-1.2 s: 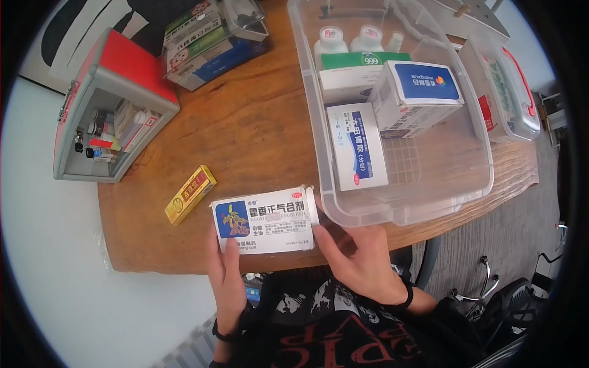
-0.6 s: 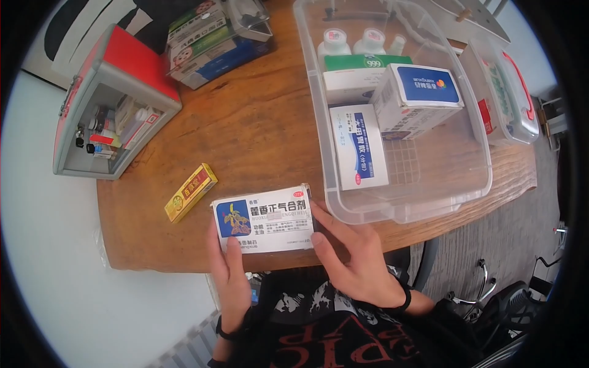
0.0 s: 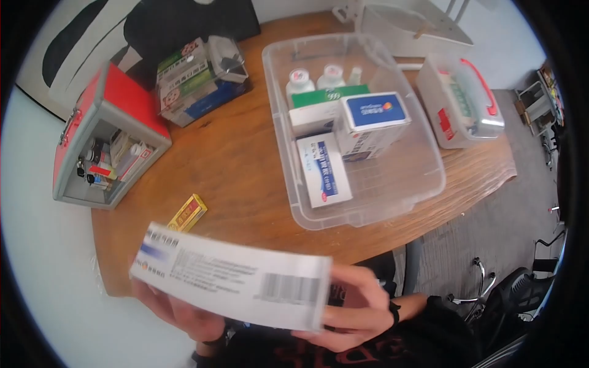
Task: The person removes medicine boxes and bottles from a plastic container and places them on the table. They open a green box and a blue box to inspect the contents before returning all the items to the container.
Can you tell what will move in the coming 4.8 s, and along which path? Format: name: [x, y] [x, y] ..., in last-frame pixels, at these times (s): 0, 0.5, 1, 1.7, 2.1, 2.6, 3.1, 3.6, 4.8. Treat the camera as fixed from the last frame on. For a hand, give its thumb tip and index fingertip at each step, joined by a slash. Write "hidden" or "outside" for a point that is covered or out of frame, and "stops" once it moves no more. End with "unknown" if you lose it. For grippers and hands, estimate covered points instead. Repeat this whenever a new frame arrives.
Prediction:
white and blue Huoxiang Zhengqi medicine box: [230, 278] [426, 142] [427, 117] [401, 109] [383, 155] [377, 148] stops
small yellow medicine box: [187, 215] [187, 215] [187, 215] [187, 215] [187, 215] [187, 215] [187, 215] [184, 200] [451, 148]
left hand: [202, 299]/[149, 266] [376, 168]/[372, 111] [389, 194]/[357, 129] [376, 177]/[342, 120] [336, 172]/[321, 150] [235, 113]/[253, 108] [154, 218]/[147, 196] [193, 224]/[171, 194] [317, 229]/[325, 195]
right hand: [296, 329]/[298, 309] [496, 165]/[495, 101] [496, 111]/[458, 68] [439, 80]/[399, 48] [416, 170]/[390, 153] [385, 175]/[352, 105] [393, 164]/[352, 95] [464, 226]/[481, 181] [484, 157]/[485, 113]

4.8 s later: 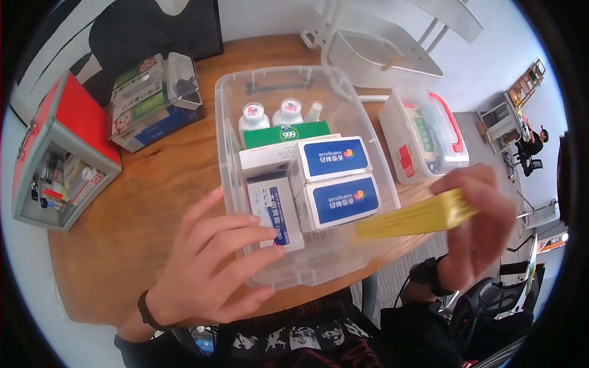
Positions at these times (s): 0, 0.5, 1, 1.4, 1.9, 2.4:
small yellow medicine box: [416, 217] [368, 217] stops
large clear plastic container: [308, 177] [297, 167] [293, 168] [240, 173] [282, 173] [276, 64]
left hand: [268, 286]/[275, 255] [250, 314]/[257, 256] [235, 215]/[251, 178] [113, 200]/[115, 168] [231, 257]/[243, 260] [245, 80]/[230, 50]
right hand: [451, 225]/[461, 183] [416, 233]/[413, 203] [381, 241]/[355, 190] [297, 292]/[318, 252] [341, 240]/[362, 218] [328, 75]/[335, 59]

